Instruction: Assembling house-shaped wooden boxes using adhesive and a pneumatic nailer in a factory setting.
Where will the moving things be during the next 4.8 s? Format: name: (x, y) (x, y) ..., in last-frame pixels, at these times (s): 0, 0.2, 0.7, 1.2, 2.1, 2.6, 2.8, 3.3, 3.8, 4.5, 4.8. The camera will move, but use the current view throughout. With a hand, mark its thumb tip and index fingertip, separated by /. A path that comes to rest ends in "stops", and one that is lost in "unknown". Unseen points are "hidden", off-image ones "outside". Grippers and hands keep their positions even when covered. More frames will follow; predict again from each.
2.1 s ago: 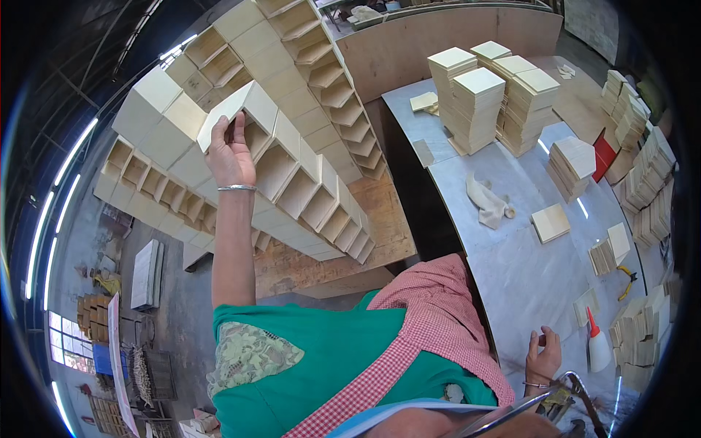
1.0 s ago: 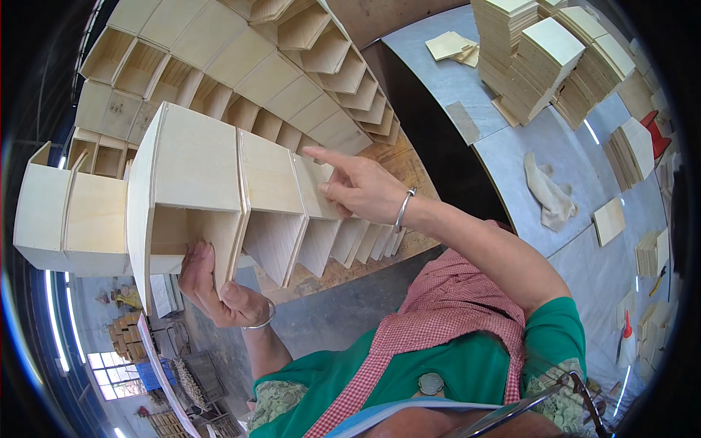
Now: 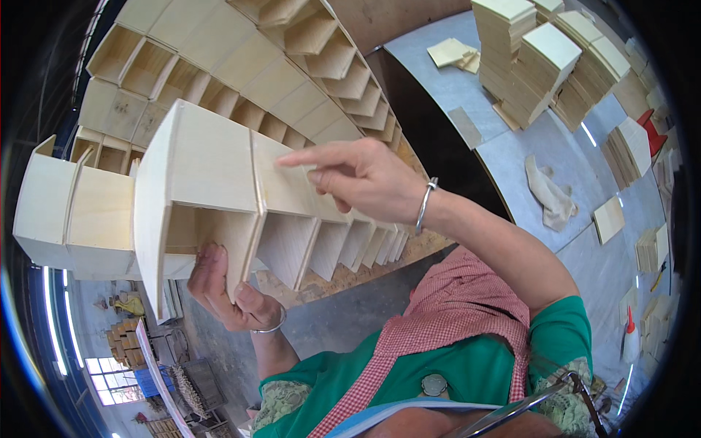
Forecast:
house-shaped wooden box: (199, 197) (193, 200) (181, 205) (180, 206) (169, 213) (168, 218) (170, 217) (178, 217) hidden hidden hidden
rectangular plywood panel: (608, 219) (608, 219) (608, 219) (608, 219) (608, 219) (608, 219) (608, 219) (608, 219) (608, 219) (600, 202) (604, 202)
left hand: (236, 285)/(219, 249) (229, 288)/(210, 251) (220, 299)/(200, 253) (234, 298)/(191, 264) (215, 281)/(193, 269) (214, 287)/(197, 272) (216, 284)/(196, 270) (221, 282)/(193, 273) (406, 302)/(405, 280) (596, 217)/(593, 179) (598, 219)/(600, 177)
right hand: (319, 181)/(287, 155) (343, 183)/(322, 157) (327, 226)/(301, 179) (309, 168)/(302, 157) (290, 163)/(288, 164) (300, 161)/(290, 158) (300, 161)/(291, 154) (303, 161)/(296, 157) (439, 170)/(441, 143) (596, 337)/(595, 330) (639, 292)/(640, 289)

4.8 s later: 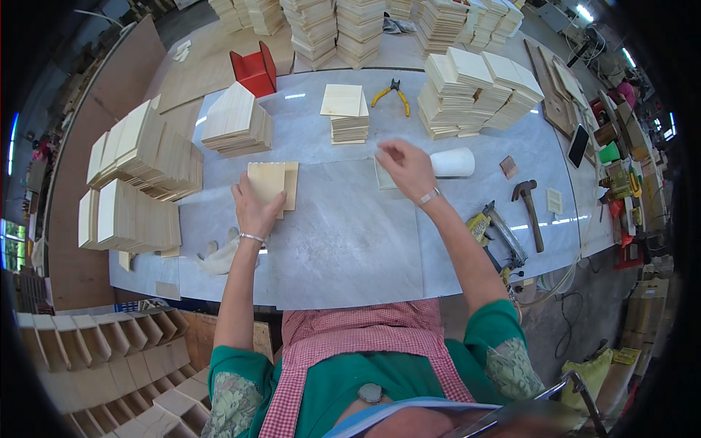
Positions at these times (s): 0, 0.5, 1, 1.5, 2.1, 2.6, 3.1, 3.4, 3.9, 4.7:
rectangular plywood panel: (266, 184) (291, 212) (297, 217) (338, 219) (344, 223) stops
square plywood panel: (342, 100) (336, 101) (345, 97) (342, 154) (326, 192) stops
left hand: (282, 195)/(247, 175) (283, 212)/(287, 206) (291, 223)/(290, 209) (329, 227)/(330, 220) (335, 230)/(335, 218) (333, 228)/(323, 205) (333, 226)/(328, 205) (329, 223)/(325, 204) stops
right hand: (377, 155)/(381, 148) (317, 123)/(346, 103) (346, 115)/(372, 89) (365, 145)/(362, 153) (346, 184)/(343, 189) (346, 187)/(344, 190) (352, 197)/(350, 188) (356, 219)/(350, 203) (357, 217)/(350, 206) (356, 214)/(349, 201)

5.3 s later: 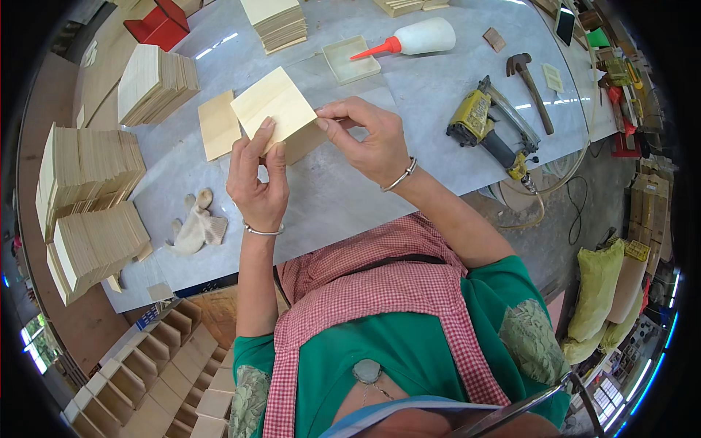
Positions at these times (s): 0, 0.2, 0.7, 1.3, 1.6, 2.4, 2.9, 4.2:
yellow pneumatic nailer: (481, 123) (481, 123) (481, 123) (481, 123) (481, 123) (482, 119) (362, 106) (339, 120)
left hand: (281, 143)/(270, 122) (282, 143)/(270, 121) (278, 143)/(270, 121) (280, 143)/(271, 123) (284, 142)/(274, 120) (292, 137)/(280, 115) (295, 137)/(283, 116) (285, 147)/(277, 134)
right hand: (322, 123)/(323, 113) (323, 121)/(320, 111) (326, 124)/(322, 112) (329, 121)/(327, 115) (342, 133)/(332, 117) (492, 144)/(501, 107) (406, 149)/(423, 142) (397, 170)/(414, 164)

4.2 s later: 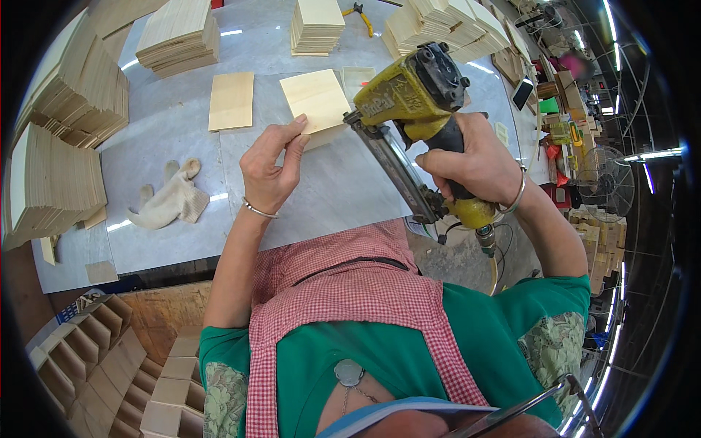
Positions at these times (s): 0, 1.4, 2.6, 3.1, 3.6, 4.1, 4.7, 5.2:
rectangular plywood panel: (325, 137) hidden (347, 154) (382, 141) (363, 144) (334, 142) (340, 142) (340, 140)
square plywood panel: (315, 101) (309, 94) (311, 121) (339, 109) (320, 118) stops
yellow pneumatic nailer: (411, 115) (370, 120) (432, 150) stops
white glue bottle with red nozzle: (417, 83) (417, 83) (417, 83) (413, 85) (443, 88) (436, 85) (414, 84) (433, 90)
left hand: (303, 136)/(303, 121) (302, 138)/(306, 116) (283, 150)/(282, 142) (312, 163)/(359, 141) (299, 169)/(308, 155) (306, 160)/(302, 151) (312, 159)/(310, 149) (310, 158)/(307, 150)
right hand: (426, 161)/(431, 162) (399, 174)/(398, 163) (421, 172)/(441, 145) (415, 81)/(419, 69) (440, 99)/(445, 76) (450, 77)/(444, 59) (431, 71)/(427, 52) (452, 79)/(450, 60)

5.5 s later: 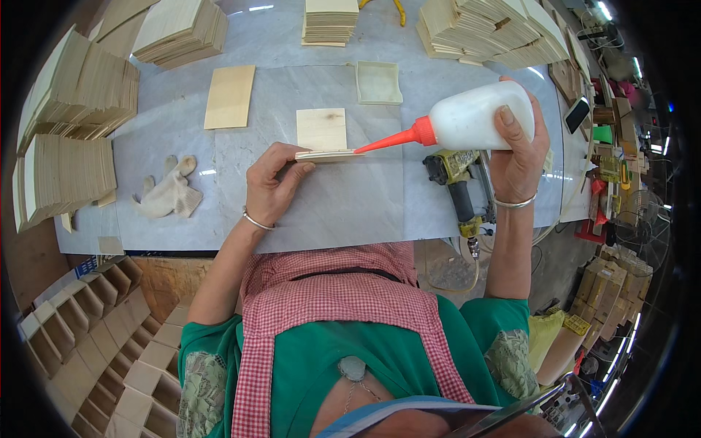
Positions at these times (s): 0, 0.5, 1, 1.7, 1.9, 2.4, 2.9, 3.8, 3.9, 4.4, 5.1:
square plywood panel: (331, 4) (331, 4) (331, 4) outside outside (366, 58) (330, 107) stops
white glue bottle with red nozzle: (474, 118) (478, 103) (441, 93) (442, 84) stops
left hand: (309, 165)/(307, 155) (273, 153)/(279, 133) (328, 13)/outside (348, 5)/outside (368, 35)/outside (275, 147)/(258, 102) (317, 166)/(290, 110) (313, 149)/(307, 123) stops
right hand: (501, 107)/(503, 79) (509, 92)/(497, 84) (467, 75)/(457, 81) (428, 54)/(430, 50) (387, 32)/(387, 36) (398, 75)/(386, 81) (363, 114)/(357, 122) (372, 148)/(371, 136) (369, 156)/(373, 145) stops

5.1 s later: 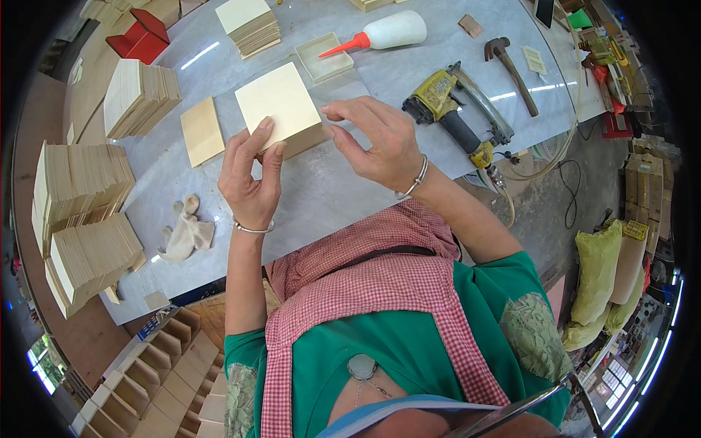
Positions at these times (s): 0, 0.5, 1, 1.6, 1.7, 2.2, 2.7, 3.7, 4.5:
yellow pneumatic nailer: (442, 103) (442, 103) (442, 103) (442, 103) (442, 103) (442, 103) (442, 101) (406, 83) (397, 87)
left hand: (281, 143)/(269, 122) (281, 142)/(269, 123) (280, 142)/(269, 123) (280, 141)/(270, 123) (280, 141)/(270, 123) (280, 142)/(268, 122) (283, 140)/(270, 120) (294, 135)/(280, 114) (277, 141)/(271, 127)
right hand: (332, 129)/(332, 113) (324, 124)/(308, 114) (323, 124)/(307, 114) (331, 131)/(331, 117) (330, 131)/(331, 119) (331, 131)/(328, 119) (436, 118)/(443, 89) (410, 162)/(419, 143) (409, 171)/(420, 158)

